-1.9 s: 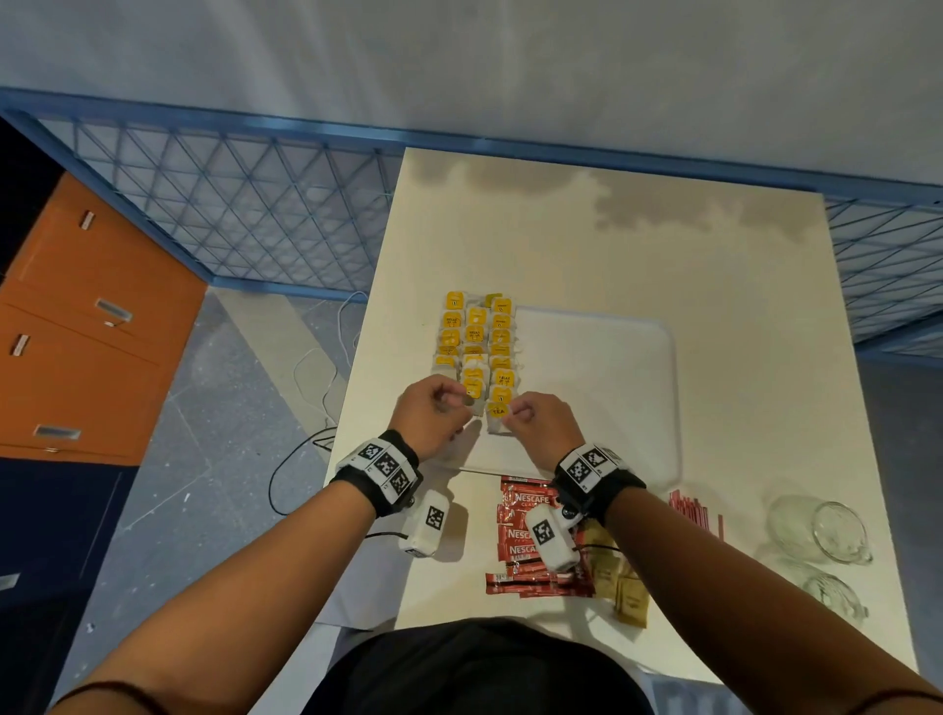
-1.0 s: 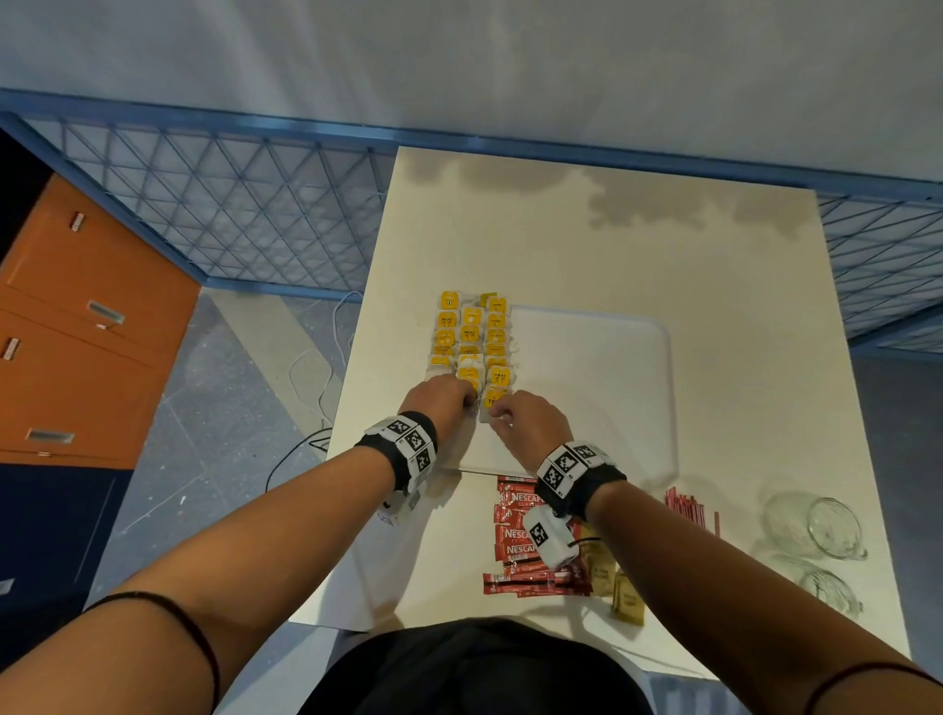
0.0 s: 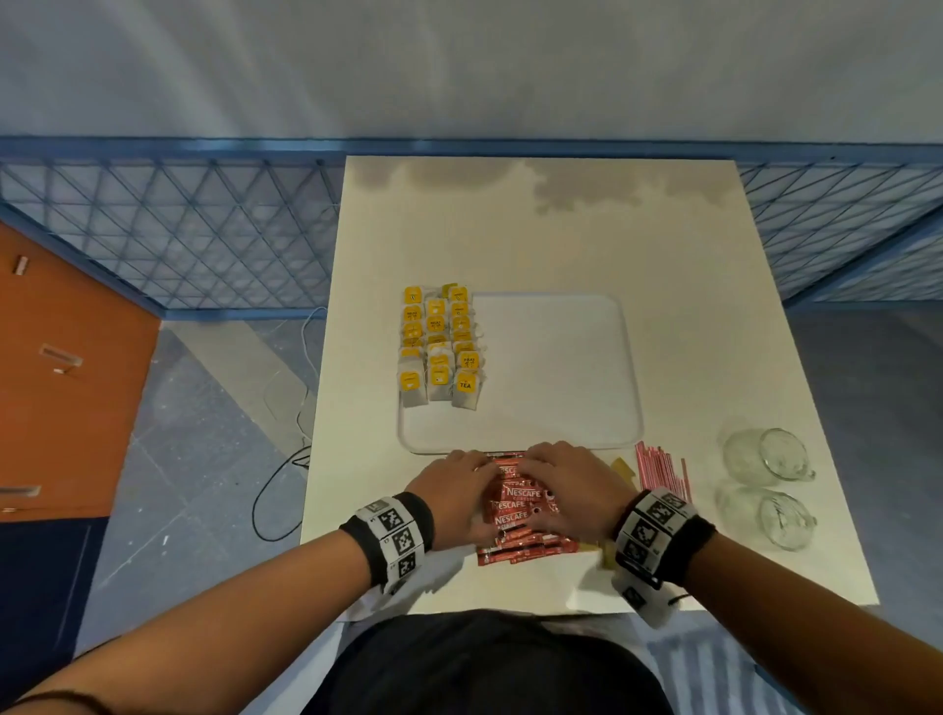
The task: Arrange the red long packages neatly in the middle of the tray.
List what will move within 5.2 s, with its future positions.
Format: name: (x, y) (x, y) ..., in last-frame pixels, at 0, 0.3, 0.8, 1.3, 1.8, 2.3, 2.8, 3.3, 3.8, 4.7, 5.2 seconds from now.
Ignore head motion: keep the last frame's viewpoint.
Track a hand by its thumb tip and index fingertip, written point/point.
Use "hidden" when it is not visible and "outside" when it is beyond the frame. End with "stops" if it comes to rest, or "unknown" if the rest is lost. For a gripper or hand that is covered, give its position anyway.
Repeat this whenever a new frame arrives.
bunch of red Nescafe sachets: (517, 509) (523, 510) (525, 485) (526, 476) (528, 453) (535, 427) (517, 414) (489, 379) (467, 333) (444, 327) (445, 325)
red Nescafe sachet: hidden hidden hidden hidden hidden hidden (570, 426) (554, 383) (523, 370) (508, 305) (500, 303)
left hand: (505, 532)/(500, 472) (514, 562)/(513, 467) (520, 511)/(510, 479) (520, 494)/(507, 469) (532, 479)/(528, 479) (547, 444)/(556, 442) (532, 424)/(534, 427) (503, 378)/(507, 397) (492, 345)/(494, 368) (466, 338)/(480, 350) (468, 338)/(478, 344)
right hand: (524, 519)/(515, 463) (546, 570)/(529, 479) (539, 520)/(537, 493) (530, 479)/(523, 464) (543, 453)/(535, 423) (567, 429)/(560, 427) (596, 405)/(593, 410) (586, 389)/(588, 397) (546, 396)/(551, 396) (537, 305)/(530, 308) (526, 298)/(532, 298)

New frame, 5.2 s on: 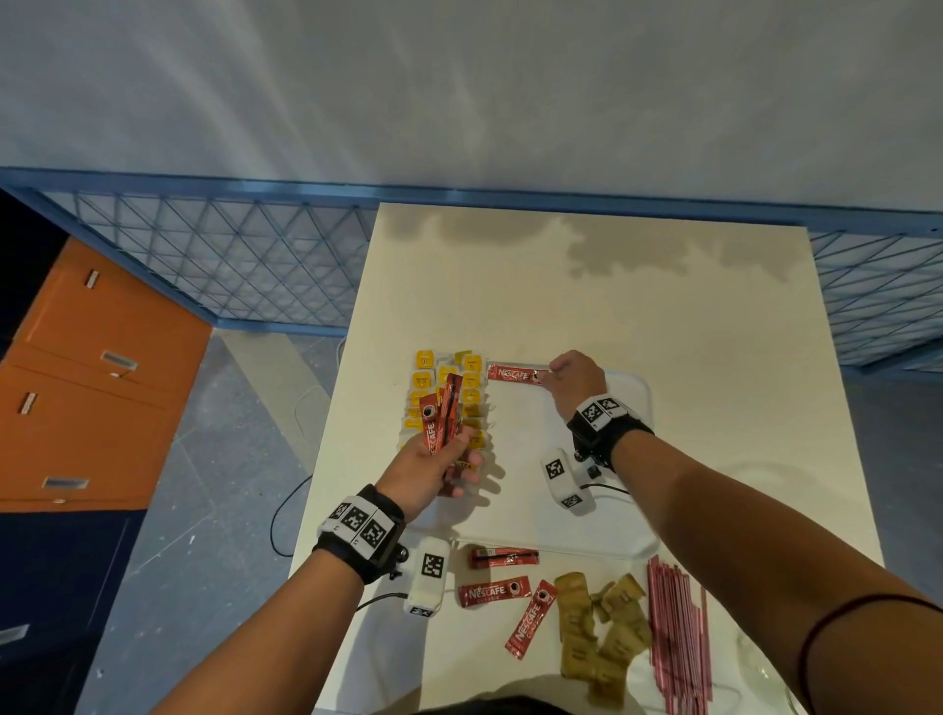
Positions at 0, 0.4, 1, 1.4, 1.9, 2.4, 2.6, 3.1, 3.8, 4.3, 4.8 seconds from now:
bunch of red Nescafe sachets: (442, 416) (457, 425) (466, 456) (444, 452) (439, 441) (430, 428) (430, 426) (433, 430) (444, 442) (435, 440) (440, 447)
red Nescafe sachet: hidden hidden (492, 448) (498, 441) (503, 456) (519, 401) stops
red Nescafe sachet: hidden hidden hidden hidden hidden hidden hidden hidden (476, 461) (491, 458) (517, 399)
left hand: (465, 430)/(478, 434) (479, 443)/(487, 446) (490, 474)/(496, 475) (464, 463)/(479, 468) (460, 439)/(473, 453) (457, 435)/(466, 441) (459, 434)/(465, 443) (459, 438)/(469, 436) (471, 458)/(481, 458) (456, 443)/(469, 455) (445, 463)/(473, 454)
right hand: (544, 373)/(551, 373) (526, 376)/(529, 387) (506, 424)/(505, 427) (532, 431)/(530, 436) (534, 456)/(531, 456) (549, 406)/(548, 403) (547, 389)/(544, 386) (542, 390)/(546, 386) (501, 421)/(492, 428) (522, 446)/(518, 450) (543, 403)/(537, 411)

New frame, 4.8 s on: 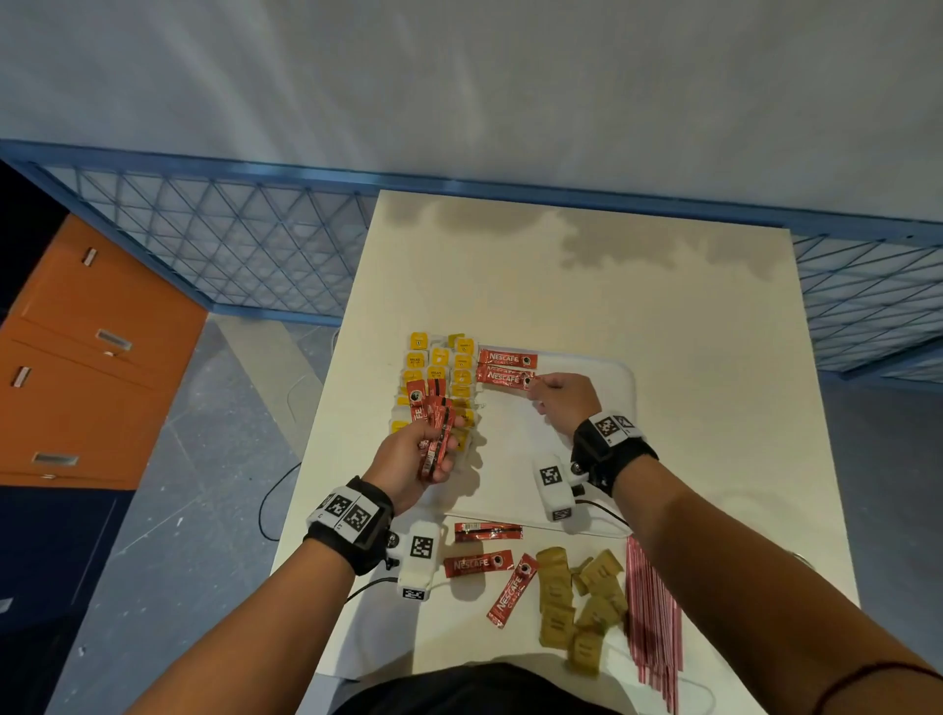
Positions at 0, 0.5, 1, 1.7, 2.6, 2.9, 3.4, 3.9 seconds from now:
bunch of red Nescafe sachets: (430, 420) (439, 428) (451, 425) (460, 418) (442, 418) (438, 400) (440, 397) (426, 403)
red Nescafe sachet: hidden hidden (470, 460) (484, 440) (513, 385) (513, 390) (510, 389) (506, 396)
red Nescafe sachet: hidden hidden hidden hidden hidden (497, 407) (496, 413) (479, 421)
left hand: (435, 436)/(462, 427) (451, 436)/(466, 440) (477, 433)/(479, 442) (479, 422)/(488, 437) (468, 438)/(462, 439) (467, 409)/(460, 414) (465, 410)/(462, 415) (447, 416)/(446, 423)
right hand: (532, 385)/(526, 392) (528, 386)/(530, 399) (483, 421)/(479, 423) (504, 427)/(502, 427) (535, 381)/(528, 396) (533, 390)/(526, 405) (535, 391)/(525, 410) (523, 395)/(519, 419)

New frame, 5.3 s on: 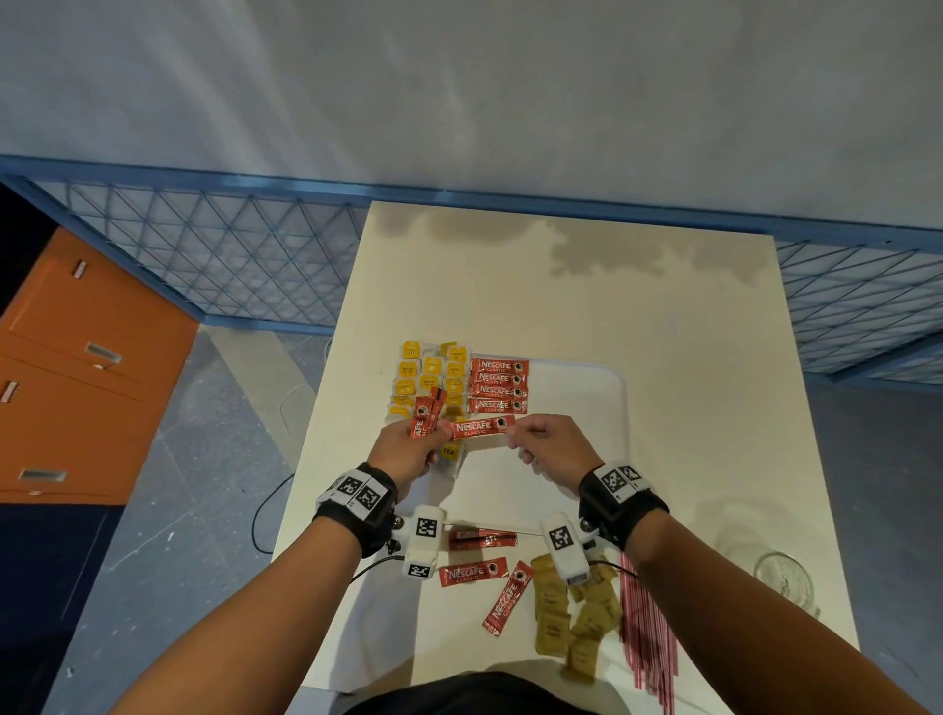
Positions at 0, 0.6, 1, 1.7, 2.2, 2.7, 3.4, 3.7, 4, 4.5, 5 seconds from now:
bunch of red Nescafe sachets: (427, 414) (420, 417) (418, 421) (444, 440) (447, 438) (433, 438) (431, 447) (436, 451) (445, 457) (453, 443) hidden
red Nescafe sachet: hidden hidden hidden hidden (470, 453) (509, 426) (496, 435) stops
left hand: (446, 428)/(445, 432) (438, 426)/(443, 435) (436, 430)/(440, 440) (448, 433)/(461, 446) (459, 438)/(467, 449) (439, 443)/(447, 447) (438, 445)/(446, 447) (442, 451)/(450, 454) (445, 454)/(457, 459) (460, 451)/(469, 463) (451, 436)/(450, 449)
right hand: (509, 429)/(509, 445) (522, 425)/(521, 439) (520, 419)/(519, 439) (491, 415)/(486, 429) (494, 438)/(492, 441) (535, 432)/(530, 440) (517, 432)/(516, 459) (518, 430)/(517, 456) (523, 424)/(522, 455) (484, 453)/(468, 450) (501, 455)/(495, 455)

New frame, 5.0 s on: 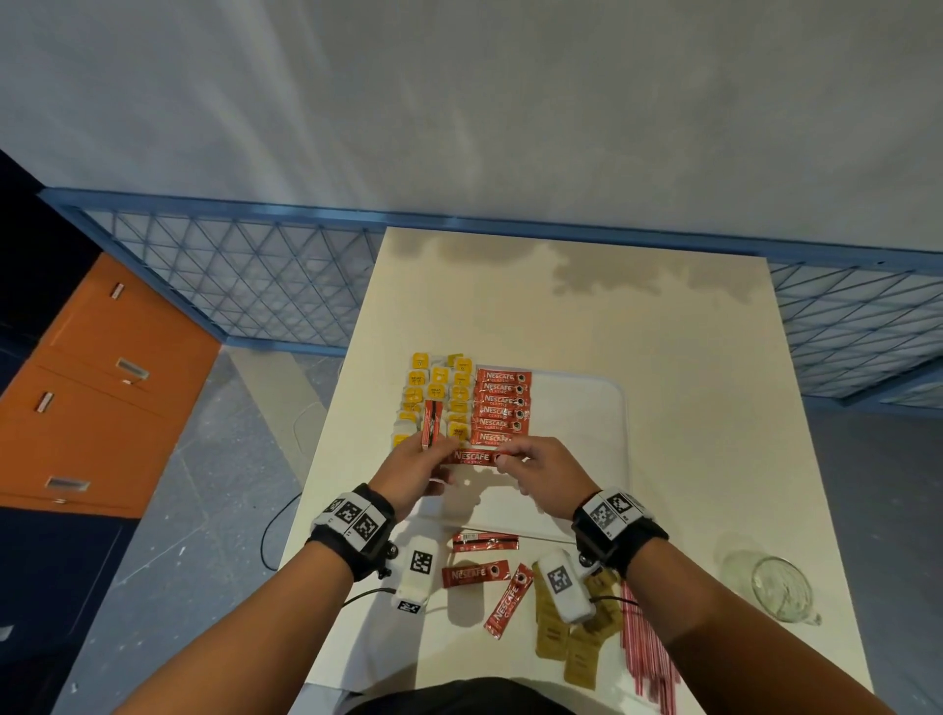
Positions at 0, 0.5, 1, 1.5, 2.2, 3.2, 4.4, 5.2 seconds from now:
red Nescafe sachet: (474, 457) (500, 449) stops
red Nescafe sachet: (430, 426) (434, 430) (434, 462) (442, 465) (475, 473) (496, 466) stops
red Nescafe sachet: (485, 541) (485, 541) (485, 541) (485, 541) (485, 541) (485, 541) (495, 545) (484, 564)
left hand: (455, 436)/(454, 449) (444, 431)/(451, 457) (436, 450)/(455, 464) (449, 470)/(461, 470) (464, 478)/(479, 470) (463, 473)/(458, 457) (484, 566)/(482, 544) (476, 569)/(475, 551)
right hand: (502, 456)/(497, 457) (530, 449)/(524, 448) (524, 461)/(518, 470) (523, 447)/(531, 453) (496, 439)/(498, 471) (523, 469)/(519, 468) (512, 547)/(508, 541) (514, 590)/(517, 589)

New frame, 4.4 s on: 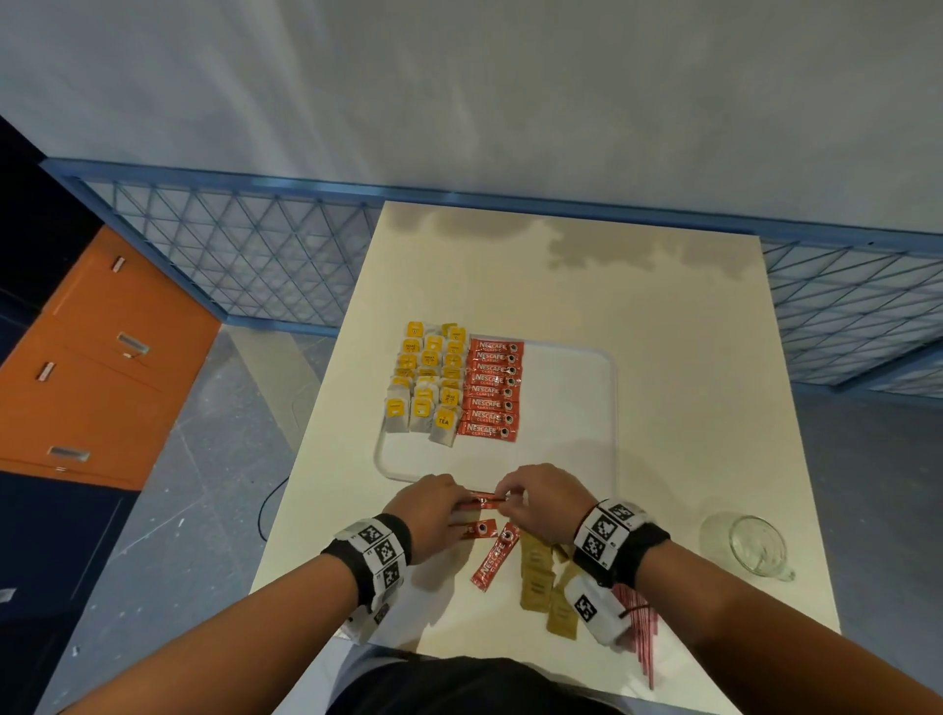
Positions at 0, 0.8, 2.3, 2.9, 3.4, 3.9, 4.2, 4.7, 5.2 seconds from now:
red Nescafe sachet: (495, 556) (487, 565) (479, 435) (486, 438) (486, 443) stops
red Nescafe sachet: (474, 529) (471, 527) (428, 421) (416, 415) (415, 428) (431, 445) (440, 449) (460, 442) (484, 435)
red Nescafe sachet: (483, 503) (474, 524) (432, 415) (418, 410) (412, 422) (418, 435) (428, 430) (426, 422) (421, 414)
left hand: (472, 522)/(471, 503) (465, 526)/(465, 510) (453, 428)/(451, 446) (441, 426)/(429, 437) (428, 442)/(432, 445) (425, 455)/(442, 446) (438, 452)/(449, 453) (451, 436)/(454, 445) (426, 393)/(445, 426)
right hand: (499, 503)/(496, 498) (501, 545)/(504, 546) (499, 448)/(495, 441) (516, 439)/(512, 436) (510, 446)/(513, 444) (513, 446)/(520, 445) (493, 435)/(490, 427) (486, 433)/(485, 431) (511, 433)/(510, 432)

